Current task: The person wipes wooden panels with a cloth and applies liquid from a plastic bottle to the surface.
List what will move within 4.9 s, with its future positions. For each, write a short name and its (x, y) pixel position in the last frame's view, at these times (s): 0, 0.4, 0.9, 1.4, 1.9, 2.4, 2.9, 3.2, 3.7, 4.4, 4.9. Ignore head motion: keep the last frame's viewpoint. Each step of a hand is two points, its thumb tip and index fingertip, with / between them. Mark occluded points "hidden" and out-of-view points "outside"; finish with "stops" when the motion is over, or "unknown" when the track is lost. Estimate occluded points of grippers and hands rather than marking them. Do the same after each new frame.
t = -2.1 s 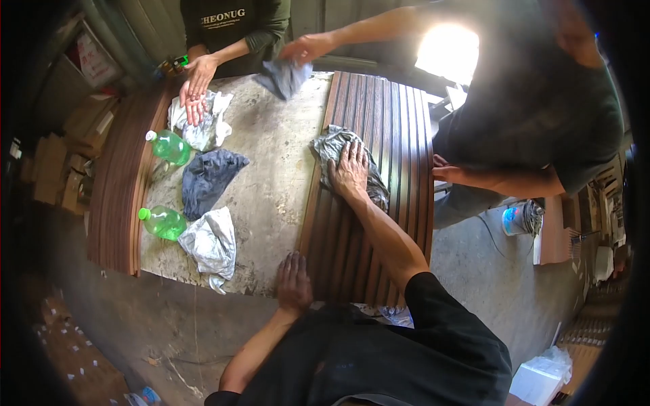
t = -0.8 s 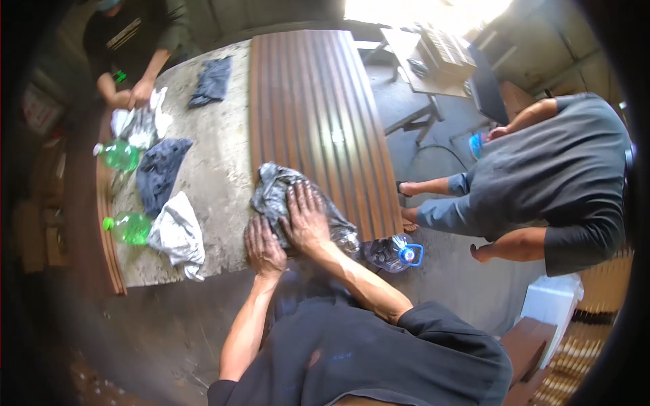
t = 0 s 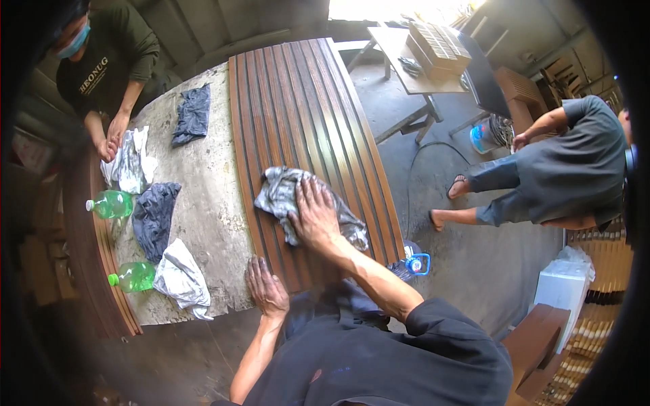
stained grey wiping cloth: (305, 206) (301, 106) (295, 71) (332, 231) (317, 91) (322, 70) (366, 229) (356, 171) (330, 72) (271, 107) (257, 83)
left hand: (274, 276)/(261, 259) (275, 283)/(262, 265) (277, 288)/(263, 271) (262, 234)/(243, 216) (268, 231)/(253, 210) (271, 229)/(255, 207) (265, 223)/(252, 202) (261, 223)/(248, 203) (267, 228)/(253, 206) (280, 233)/(262, 211) (281, 230)/(261, 207)
right hand: (292, 212)/(301, 184) (285, 105)/(297, 85) (281, 73)/(293, 57) (318, 241)/(323, 212) (304, 99)/(314, 79) (311, 71)/(322, 56) (356, 241)/(367, 214) (340, 174)/(354, 149) (308, 71)/(320, 58) (259, 114)/(260, 92) (242, 89)/(240, 74)

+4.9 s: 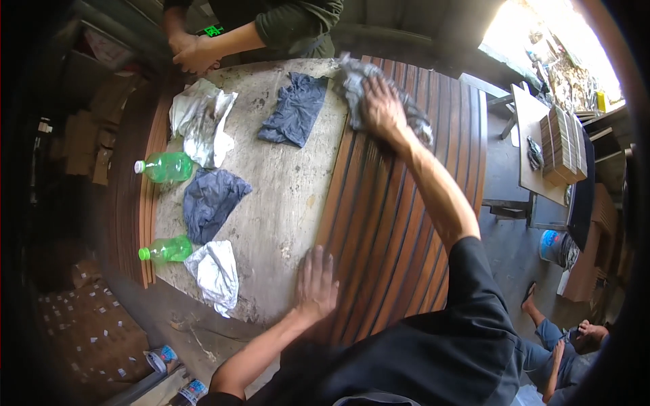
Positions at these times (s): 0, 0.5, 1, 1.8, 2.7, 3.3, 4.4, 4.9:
stained grey wiping cloth: (380, 101) (349, 289) (336, 322) (339, 284) (349, 305) (369, 308) (431, 269) (413, 286)
left hand: (334, 282)/(327, 255) (299, 282)/(289, 264) (291, 296)/(290, 282) (298, 296)/(294, 283) (296, 280)/(287, 262) (290, 282)/(287, 263) (290, 290)/(287, 272) (289, 292)/(287, 274)
right hand: (360, 101)/(364, 80) (338, 296)/(335, 274) (323, 322)/(320, 303) (327, 280)/(341, 259) (339, 307)/(353, 289) (362, 307)/(381, 291) (430, 267)/(449, 250) (412, 280)/(429, 261)

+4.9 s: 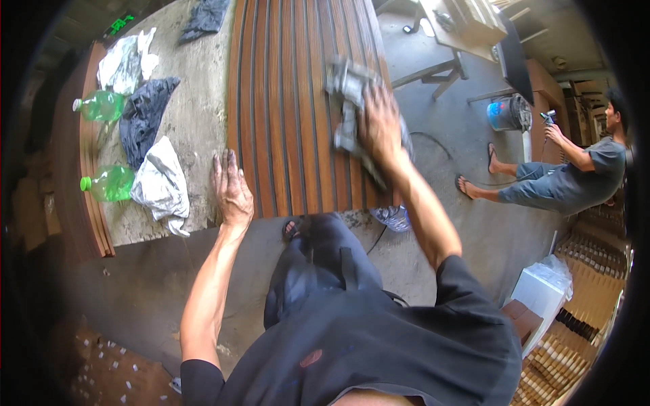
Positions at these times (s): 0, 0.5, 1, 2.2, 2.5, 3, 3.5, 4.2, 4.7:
stained grey wiping cloth: (366, 117) (308, 168) (285, 186) (277, 122) (257, 65) outside (261, 72) outside (282, 28)
left hand: (240, 172)/(232, 151) (228, 173)/(212, 158) (220, 180)/(204, 168) (260, 162)/(245, 142) (260, 162)/(243, 136) (262, 172)/(245, 149) (257, 164)/(239, 140) (259, 174)/(243, 152) (258, 166)/(239, 142)
right hand: (361, 109)/(369, 86) (301, 176)/(289, 149) (267, 199)/(246, 178) (279, 131)/(269, 112) (248, 66)/(247, 45) outside (254, 81)/(252, 56) outside (275, 34)/(281, 14)

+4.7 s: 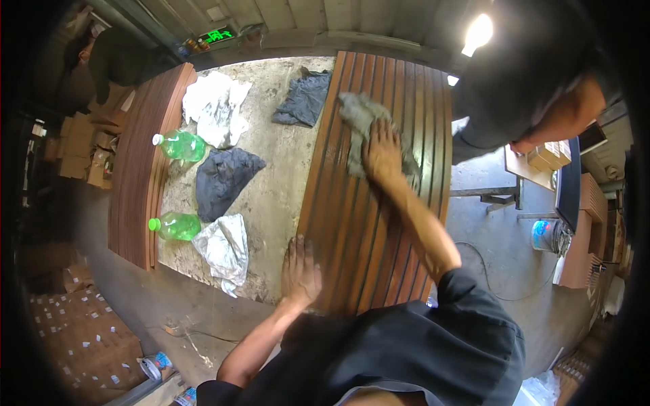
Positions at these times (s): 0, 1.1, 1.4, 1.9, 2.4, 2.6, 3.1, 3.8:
stained grey wiping cloth: (374, 139) (395, 90) (387, 194) (416, 116) (424, 90) (418, 149) (436, 160) (400, 178)
right hand: (366, 143)/(376, 122) (387, 91)/(399, 77) (378, 197)/(390, 173) (411, 107)/(426, 95) (416, 91)/(428, 80) (410, 157)/(425, 138) (431, 153)/(447, 138) (397, 192)/(395, 165)

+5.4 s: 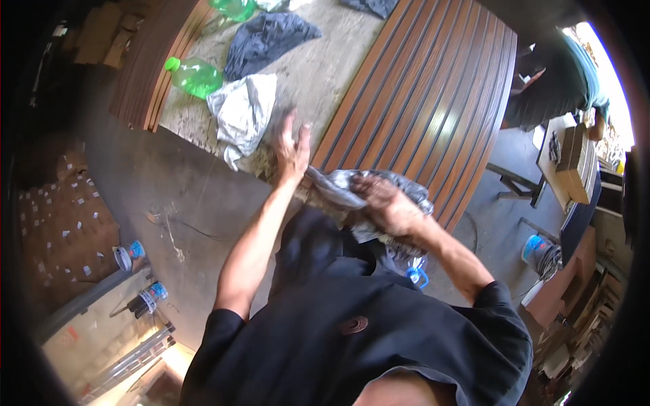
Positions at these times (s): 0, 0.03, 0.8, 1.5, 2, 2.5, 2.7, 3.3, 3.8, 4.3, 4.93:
stained grey wiping cloth: (374, 199) (371, 206) (403, 170) (378, 170) (433, 147) (449, 164) (471, 116) (430, 162) (446, 113) (394, 190) (335, 191)
brown grooved wooden panel: (421, 107) (421, 107) (431, 134) (419, 107) (419, 107) (419, 107) (419, 107) (409, 104) (403, 103) (404, 128) (379, 139)
left hand: (306, 126)/(295, 111) (304, 124)/(293, 108) (358, 123)/(373, 112) (341, 122)/(354, 111) (340, 124)/(350, 108) (345, 128)/(351, 106) (351, 130)/(354, 106) (309, 139)/(321, 118) (319, 126)/(329, 106) (335, 139)/(343, 118) (297, 163)/(304, 159)
right hand: (366, 213)/(357, 191) (371, 210)/(363, 190) (393, 166)/(418, 156) (368, 173)/(388, 155) (428, 146)/(450, 136) (453, 159)/(469, 146) (477, 110)/(491, 102) (430, 167)/(448, 147) (446, 117)/(456, 97) (401, 176)/(392, 162) (376, 184)/(356, 166)

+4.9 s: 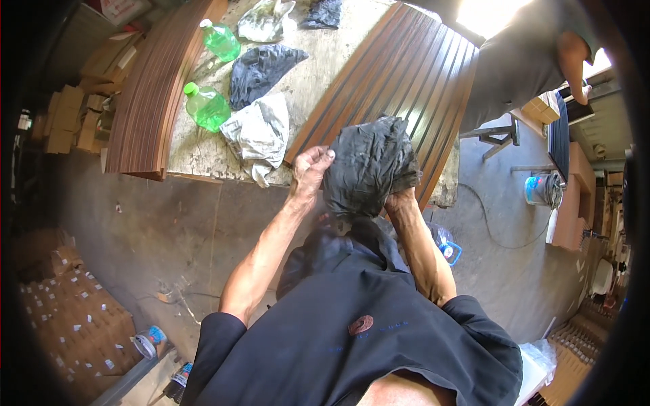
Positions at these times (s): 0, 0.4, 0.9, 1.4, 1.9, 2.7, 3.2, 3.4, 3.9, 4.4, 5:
stained grey wiping cloth: (371, 165) (352, 133) (342, 143) (366, 78) (328, 143) (333, 142) (366, 67) (354, 95) (344, 111) (377, 96) (377, 81)
brown grooved wooden panel: (394, 93) (394, 93) (401, 108) (396, 111) stops
left hand: (332, 151)/(334, 150) (352, 157)/(346, 126) (343, 173)/(342, 141) (376, 82)/(369, 62) (329, 160)/(332, 131) (326, 167)/(336, 141) (373, 62)/(373, 48) (355, 98)/(360, 81) (347, 114)/(354, 91) (383, 102)/(388, 86) (382, 80)/(386, 63)
right hand: (401, 148)/(382, 137) (413, 148)/(417, 136) (406, 136)/(421, 116) (404, 138)/(420, 116) (407, 140)/(422, 120) (408, 137)/(423, 117) (405, 137)/(419, 116) unknown

